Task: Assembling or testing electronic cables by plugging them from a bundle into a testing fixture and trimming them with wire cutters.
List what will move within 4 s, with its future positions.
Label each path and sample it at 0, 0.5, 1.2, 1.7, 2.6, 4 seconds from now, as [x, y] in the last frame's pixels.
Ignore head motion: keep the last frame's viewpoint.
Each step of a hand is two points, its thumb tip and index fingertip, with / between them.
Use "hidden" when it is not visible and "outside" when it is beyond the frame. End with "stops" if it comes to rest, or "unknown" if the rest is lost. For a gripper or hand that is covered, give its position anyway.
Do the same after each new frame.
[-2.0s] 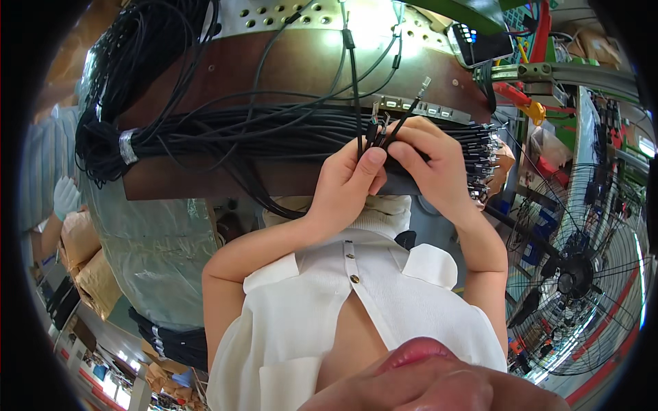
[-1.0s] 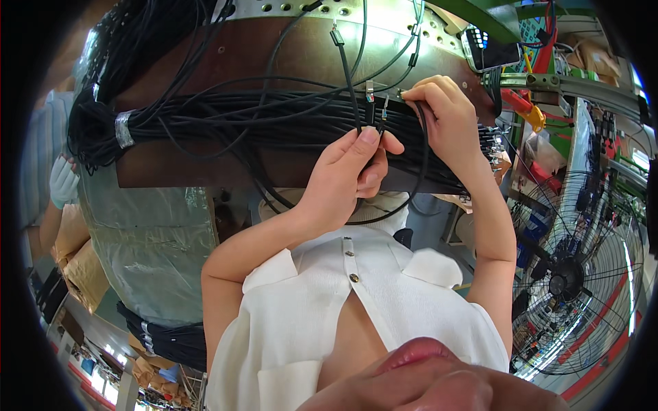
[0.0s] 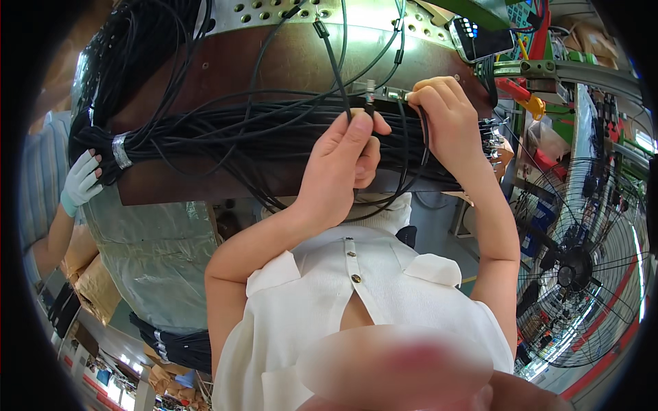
bunch of four black cables: [324, 95] [324, 95] [324, 95] [324, 95] [324, 95] [359, 45]
bunch of four black cables: [362, 121] [390, 173] [348, 211] [386, 195] [429, 205] [392, 183]
left hand: [359, 114]/[386, 126] [398, 163]/[405, 190] [339, 211]/[333, 244] [397, 208]/[365, 234] [438, 229]/[398, 233] outside/[395, 21]
right hand: [419, 106]/[417, 99] [442, 114]/[450, 107] [446, 112]/[445, 101] [442, 107]/[438, 97] [470, 115]/[473, 105] outside

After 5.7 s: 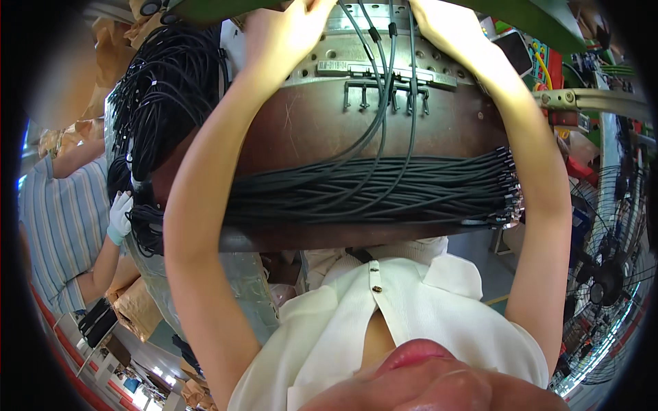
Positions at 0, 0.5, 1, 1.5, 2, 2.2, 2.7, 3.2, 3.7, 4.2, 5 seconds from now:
black plastic molding runner: [387, 90] [387, 90] [387, 90] [387, 90] [387, 90] [387, 90] [387, 90] [544, 150] hidden hidden hidden
large taped black cable bundle: [329, 193] [329, 193] [329, 193] [329, 193] [329, 193] [329, 193] [329, 193] [329, 193] [315, 192] [310, 178] [313, 182]
left hand: outside outside [348, 2]/outside [304, 267]/[299, 255] [290, 232]/[281, 219] [288, 228]/[283, 217] [401, 274]/[404, 244] [207, 93]/[214, 74] [245, 198]/[243, 176] [243, 178]/[237, 172] [512, 189]/[488, 191]
right hand: outside [411, 11]/outside [410, 2]/outside [489, 220]/[502, 202] [462, 214]/[467, 198] [461, 211]/[468, 195] [468, 141]/[462, 129] [546, 171]/[547, 163] [401, 220]/[402, 159] [463, 179]/[465, 163] [452, 267]/[452, 251]

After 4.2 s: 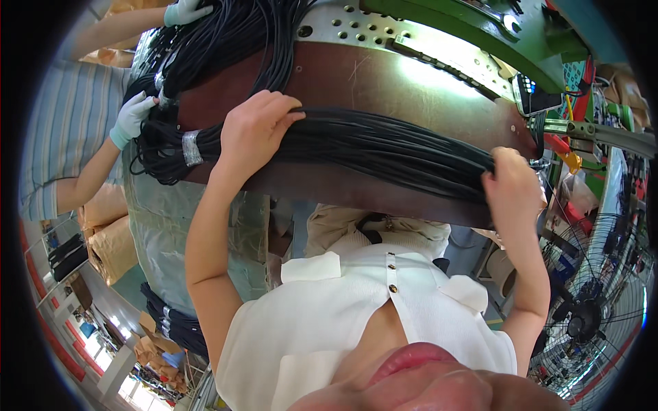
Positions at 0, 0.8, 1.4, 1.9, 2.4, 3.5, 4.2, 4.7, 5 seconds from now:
slotted metal fixture bar: [450, 64] [450, 64] [450, 64] [433, 123] [430, 117] [444, 130] stops
bunch of four black cables: hidden [517, 183] [429, 163] [407, 143] [383, 142] [424, 171] [430, 192] [464, 212] [457, 217]
left hand: [295, 111]/[291, 104] [529, 194]/[508, 192] [438, 155]/[448, 169] [405, 136]/[425, 144] [383, 136]/[407, 149] [428, 162]/[439, 191] [438, 181]/[437, 213] [477, 219]/[464, 252] [457, 172]/[451, 181]
right hand: [489, 177]/[496, 161] [466, 253]/[468, 238] [458, 143]/[431, 127] [449, 129]/[448, 109] [423, 117]/[426, 110] [442, 132]/[446, 127] [469, 137]/[469, 129] [480, 135]/[483, 125] [480, 145]/[482, 136]

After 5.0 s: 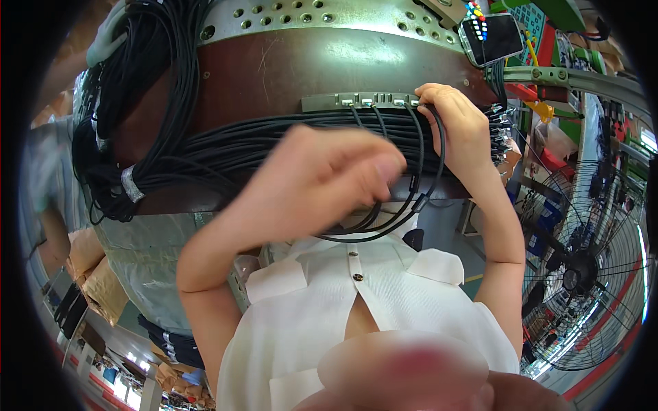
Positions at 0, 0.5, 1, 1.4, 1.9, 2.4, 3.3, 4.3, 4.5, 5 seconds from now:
slotted metal fixture bar: hidden hidden outside [335, 33] [350, 35] stops
slotted metal fixture bar: [368, 101] [368, 101] [368, 101] [368, 101] outside hidden hidden hidden hidden hidden
bunch of four black cables: hidden outside [390, 56] [73, 64] hidden hidden hidden hidden hidden hidden
bunch of four black cables: [411, 195] [393, 194] [393, 194] [393, 194] [391, 113] [362, 46] [370, 76] stops
left hand: [388, 155]/[389, 162] outside [414, 8]/[427, 41] unknown
right hand: [426, 109]/[426, 99] outside outside [360, 52]/[366, 24] [381, 10]/outside outside outside [529, 126]/[538, 104] [486, 190]/[496, 178] [443, 183]/[450, 169]

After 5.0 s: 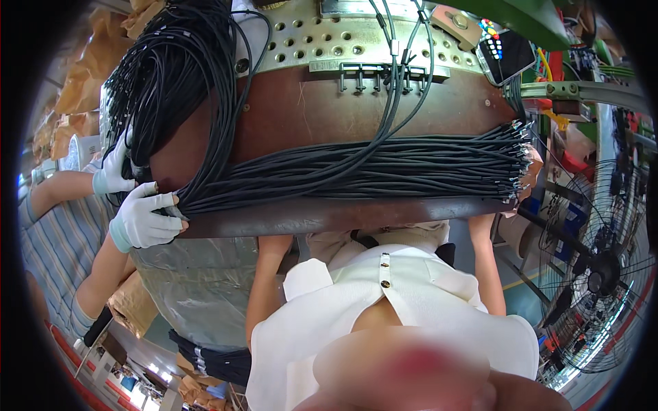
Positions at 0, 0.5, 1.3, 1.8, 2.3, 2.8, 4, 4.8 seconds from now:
slotted metal fixture bar: [378, 68] [378, 68] [378, 68] [378, 68] [378, 68] [378, 68] [423, 131] [434, 132]
bunch of four black cables: hidden hidden hidden [480, 164] [469, 202] [387, 194] [398, 194] [420, 203]
black plastic molding runner: [382, 73] [382, 73] [474, 99] hidden hidden hidden hidden hidden
left hand: [292, 215]/[289, 207] [324, 236]/[319, 219] [303, 155]/[297, 141] [491, 164]/[466, 172] [474, 210]/[471, 212] [392, 193]/[409, 194] [405, 189]/[423, 203] [429, 193]/[437, 191]
right hand: [471, 197]/[476, 183] [468, 234]/[466, 222] [471, 111]/[492, 90] [492, 207]/[500, 195] [523, 184]/[484, 161] [454, 145]/[424, 106] [429, 129]/[432, 122] [446, 126]/[448, 120]

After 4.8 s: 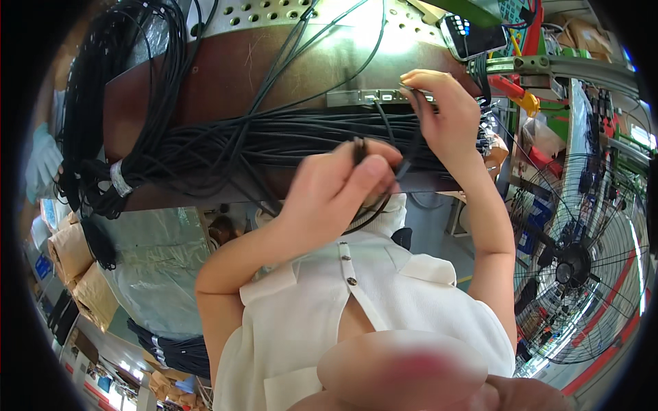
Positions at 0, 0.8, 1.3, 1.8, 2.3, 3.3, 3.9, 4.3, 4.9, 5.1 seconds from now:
slotted metal fixture bar: hidden hidden hidden hidden hidden outside [345, 41] stops
bunch of four black cables: [283, 67] [283, 67] [283, 67] [283, 67] [283, 67] [339, 35] hidden hidden hidden hidden
bunch of four black cables: [365, 164] [382, 174] [412, 161] [431, 179] [413, 181] [391, 181] [391, 181] [391, 104] [360, 66] [362, 68]
left hand: [376, 153]/[387, 156] [389, 165]/[401, 147] [428, 162]/[426, 200] [451, 152]/[445, 188] [343, 48]/[351, 62] outside/[382, 16] [87, 70]/[108, 76] [408, 79]/[425, 114] outside outside
right hand: [403, 95]/[405, 86] [436, 99]/[434, 89] [417, 101]/[415, 93] [437, 100]/[440, 91] [440, 105]/[439, 97] outside [391, 80]/[393, 53] [381, 7]/outside outside outside

